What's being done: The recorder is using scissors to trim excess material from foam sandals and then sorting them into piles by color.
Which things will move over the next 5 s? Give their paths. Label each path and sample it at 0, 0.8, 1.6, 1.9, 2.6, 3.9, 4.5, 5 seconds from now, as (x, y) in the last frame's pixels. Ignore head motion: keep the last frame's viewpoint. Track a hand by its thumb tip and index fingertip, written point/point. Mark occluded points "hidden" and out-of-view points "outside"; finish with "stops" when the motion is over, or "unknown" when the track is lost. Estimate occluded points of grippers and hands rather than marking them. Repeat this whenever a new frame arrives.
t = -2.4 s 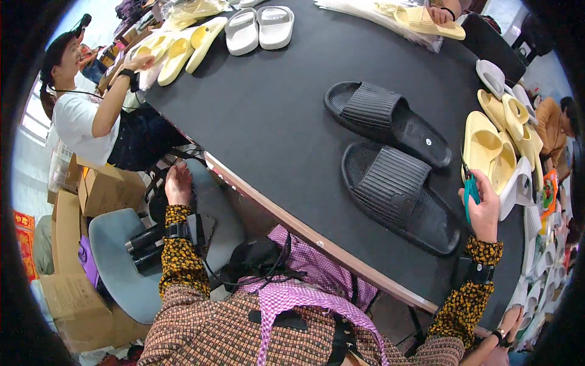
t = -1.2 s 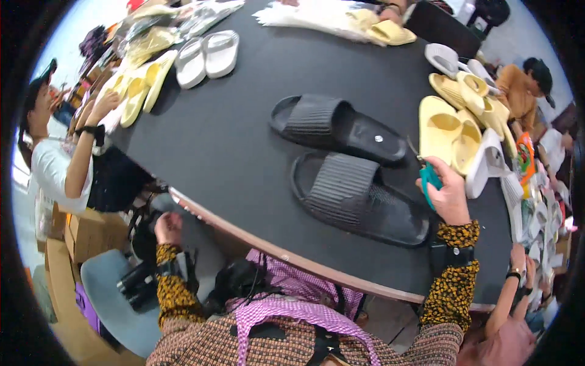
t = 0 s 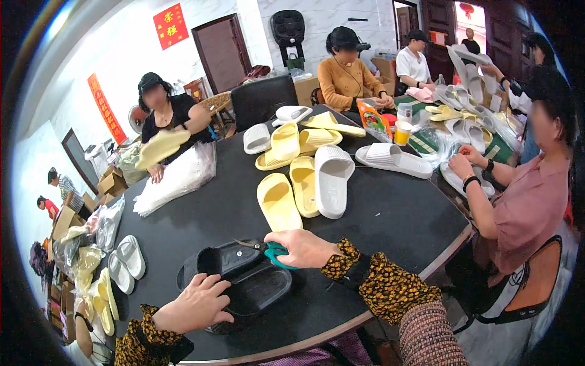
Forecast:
black ribbed foam sandal: (224, 261) (224, 261) (232, 297) (220, 242) (214, 246) (228, 253) (231, 254) (239, 256)
black ribbed foam sandal: (242, 293) (207, 265) (232, 249) (176, 225) (166, 245) (179, 242) (183, 239) (190, 235)
left hand: (232, 322)/(221, 304) (206, 269)/(199, 264) (223, 270)/(223, 254) (190, 242)/(183, 226) (197, 260)/(173, 244) (207, 262)/(187, 242) (211, 262)/(187, 242) (219, 264)/(194, 240)
right hand: (275, 256)/(268, 242) (272, 257)/(264, 242) (265, 249)/(262, 231) (262, 251)/(260, 232) (275, 269)/(270, 245) (268, 274)/(267, 254) (273, 270)/(269, 253) (274, 269)/(273, 248)

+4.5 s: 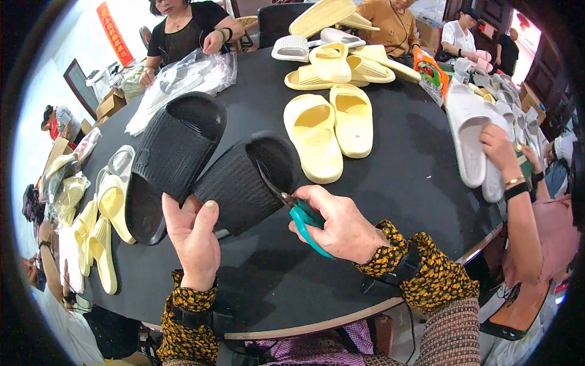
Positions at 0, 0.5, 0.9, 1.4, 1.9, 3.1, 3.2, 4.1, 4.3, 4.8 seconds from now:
teal-handled scissors: (295, 207) (299, 202) (301, 197) (298, 195) (301, 192) (309, 188) (312, 186) (313, 186) (331, 186) (339, 194)
black ribbed foam sandal: (238, 189) (249, 193) (250, 199) (247, 218) (251, 220) (251, 223) (252, 224) (247, 226) (254, 220) (252, 215)
black ribbed foam sandal: (174, 165) (185, 158) (197, 152) (216, 152) (225, 152) (229, 155) (230, 155) (227, 158) (231, 158) (212, 162)
left hand: (211, 202)/(178, 168) (222, 207)/(189, 167) (226, 209)/(197, 167) (238, 217)/(218, 174) (245, 224)/(226, 177) (252, 234)/(239, 191) (253, 237)/(241, 193) (253, 236)/(240, 193) (265, 233)/(256, 196) (261, 221)/(243, 181)
right hand: (298, 222)/(297, 198) (300, 222)/(303, 191) (299, 219)/(305, 187) (302, 220)/(304, 181) (298, 220)/(306, 179) (301, 218)/(313, 173) (303, 215)/(315, 170) (306, 210)/(314, 170) (316, 207)/(324, 168) (324, 214)/(329, 181)

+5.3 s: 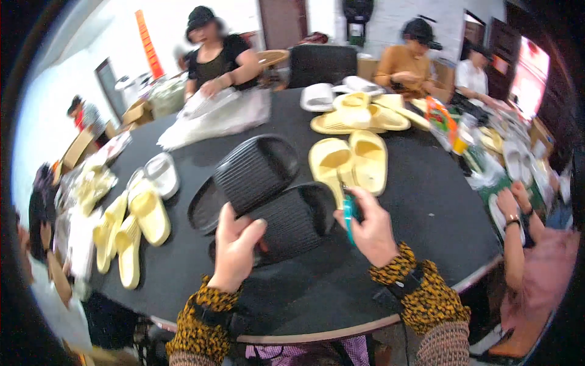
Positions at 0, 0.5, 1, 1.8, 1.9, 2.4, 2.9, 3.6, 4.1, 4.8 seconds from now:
teal-handled scissors: (347, 203) (349, 202) (406, 175) (374, 189) (370, 188) (337, 210) (357, 210) (416, 203) (382, 229) (373, 251)
black ribbed foam sandal: (279, 226) (291, 236) (332, 186) (306, 226) (303, 227) (280, 245) (292, 238) (402, 203) (427, 192) (471, 159)
black ribbed foam sandal: (243, 181) (257, 185) (207, 231) (238, 266) (234, 265) (226, 268) (241, 262) (345, 208) (393, 189) (396, 182)
left hand: (260, 220)/(249, 198) (227, 211)/(234, 213) (189, 254)/(171, 246) (217, 303)/(204, 246) (217, 301)/(201, 247) (220, 298)/(206, 245) (225, 293)/(208, 244) (316, 229)/(324, 184) (366, 203)/(372, 170) outside/(380, 341)
right hand: (339, 213)/(350, 189) (335, 217)/(345, 194) (391, 179)/(403, 163) (363, 199)/(371, 182) (360, 199)/(366, 184) (324, 225)/(328, 209) (342, 218)/(344, 202) (404, 210)/(413, 187) (378, 236)/(368, 226) (376, 256)/(358, 253)

